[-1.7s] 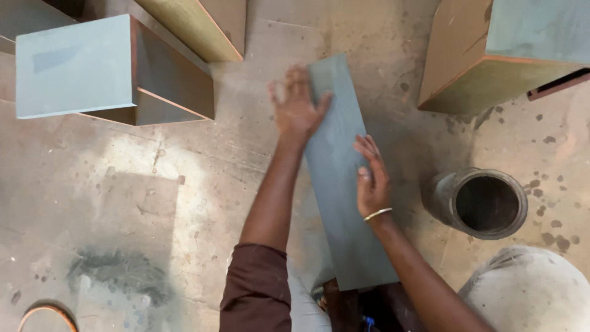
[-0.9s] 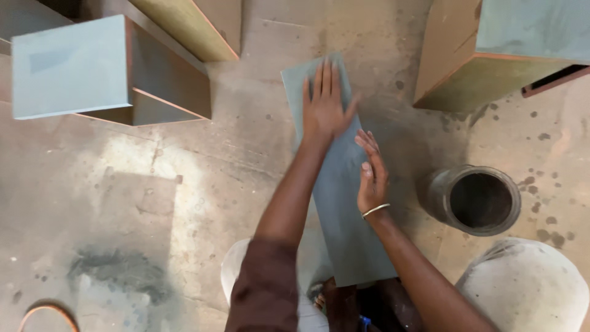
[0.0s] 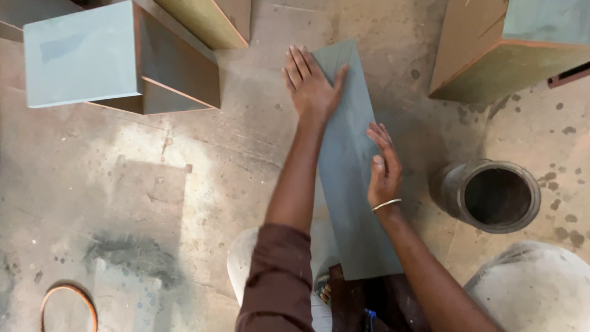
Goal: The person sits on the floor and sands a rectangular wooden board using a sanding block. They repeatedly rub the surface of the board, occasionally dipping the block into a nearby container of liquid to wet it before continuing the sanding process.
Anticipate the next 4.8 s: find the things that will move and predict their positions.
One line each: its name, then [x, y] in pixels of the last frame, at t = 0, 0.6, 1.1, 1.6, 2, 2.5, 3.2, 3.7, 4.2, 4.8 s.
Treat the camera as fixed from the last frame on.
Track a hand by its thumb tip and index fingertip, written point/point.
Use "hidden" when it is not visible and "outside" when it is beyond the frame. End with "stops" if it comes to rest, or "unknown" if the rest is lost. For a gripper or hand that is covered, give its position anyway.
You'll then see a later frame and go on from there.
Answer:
long grey-blue painted wooden box panel: [352, 162] [353, 167] [353, 166] [355, 165] [362, 165] [357, 175] [366, 167] [369, 165] [367, 176] [360, 175]
small dark sanding block: hidden hidden hidden hidden hidden hidden hidden hidden [391, 260] [409, 262]
left hand: [347, 78]/[303, 58] [364, 118]/[327, 90] [369, 129]/[356, 91] [377, 155]/[373, 111] [373, 138]/[354, 95] [367, 143]/[348, 101] [389, 186]/[379, 141] [371, 147]/[351, 105] [371, 277]/[390, 257] [377, 147]/[365, 118]
right hand: [380, 158]/[372, 135] [382, 157]/[374, 133] [401, 153]/[394, 127] [401, 152]/[395, 127] [410, 151]/[398, 125] [416, 159]/[397, 143] [409, 176]/[403, 151] [406, 173]/[403, 150] [392, 235]/[381, 192] [400, 254]/[412, 228]

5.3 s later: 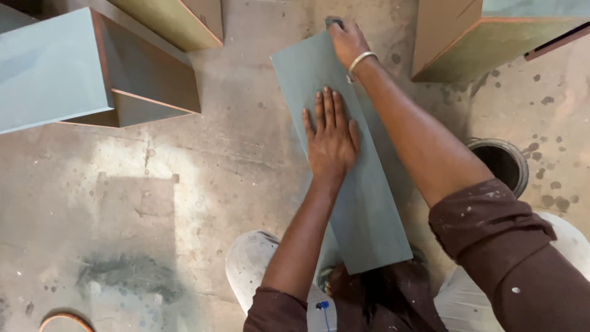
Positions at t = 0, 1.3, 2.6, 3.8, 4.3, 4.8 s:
long grey-blue painted wooden box panel: [341, 152] [361, 142] [360, 139] [362, 146] [353, 139] [350, 136]
small dark sanding block: [334, 23] [413, 242] [350, 200] [383, 245] [359, 243] [342, 151]
left hand: [352, 121]/[333, 93] [366, 119]/[357, 83] [342, 104]/[353, 77] [362, 107]/[349, 80] [356, 105]/[342, 78] [326, 84]/[328, 70]
right hand: [337, 28]/[337, 30] [395, 286]/[400, 232] [367, 257]/[346, 216] [409, 276]/[372, 258] [404, 295]/[367, 258] [358, 209]/[345, 159]

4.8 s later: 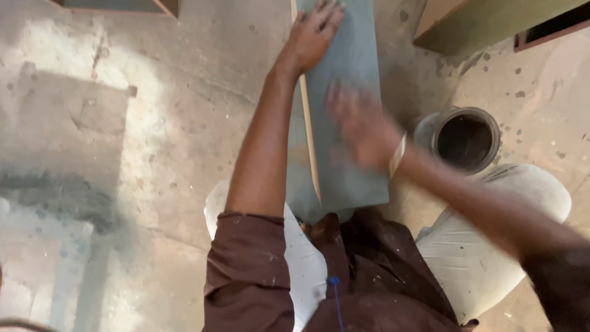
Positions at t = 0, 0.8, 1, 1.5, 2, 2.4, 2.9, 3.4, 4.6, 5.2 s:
long grey-blue painted wooden box panel: [343, 85] [344, 83] [348, 86] [363, 79] [365, 80] [339, 63] [341, 66] [347, 83] [341, 91] [343, 85]
small dark sanding block: [337, 93] [331, 107] [320, 4] outside [336, 6] [331, 52] [326, 45] hidden hidden hidden
left hand: [338, 18]/[342, 5] outside outside outside [321, 18]/[304, 5] [342, 59]/[308, 29] [346, 65]/[311, 35] [370, 74]/[339, 43] [354, 80]/[332, 49] [354, 76]/[331, 46]
right hand: [336, 156]/[338, 103] [344, 143]/[327, 102] [316, 71]/[312, 22] [322, 51]/[315, 9] [345, 46]/[329, 15] [349, 84]/[323, 50] [340, 68]/[319, 36] outside [344, 51]/[338, 8] [339, 54]/[326, 13]

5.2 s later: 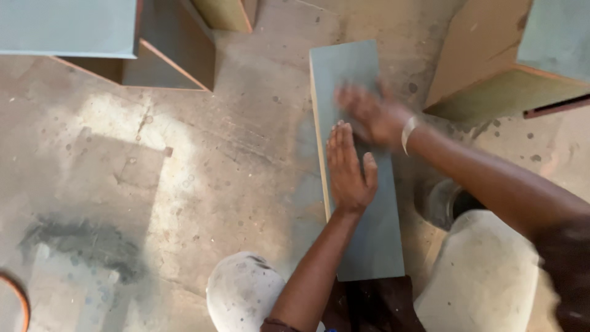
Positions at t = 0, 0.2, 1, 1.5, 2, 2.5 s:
long grey-blue painted wooden box panel: [358, 161] [359, 164] [369, 156] [374, 153] [366, 161] [372, 158]
small dark sanding block: hidden hidden [360, 188] [367, 240] hidden hidden
left hand: [368, 154]/[345, 125] [369, 154]/[345, 125] [329, 130]/[308, 102] [341, 115]/[332, 90] [366, 118]/[361, 101] [392, 126]/[387, 103]
right hand: [352, 124]/[340, 89] [336, 107]/[328, 69] [369, 204]/[350, 175] [366, 265]/[358, 226] [346, 243]/[342, 209] [351, 205]/[350, 176]

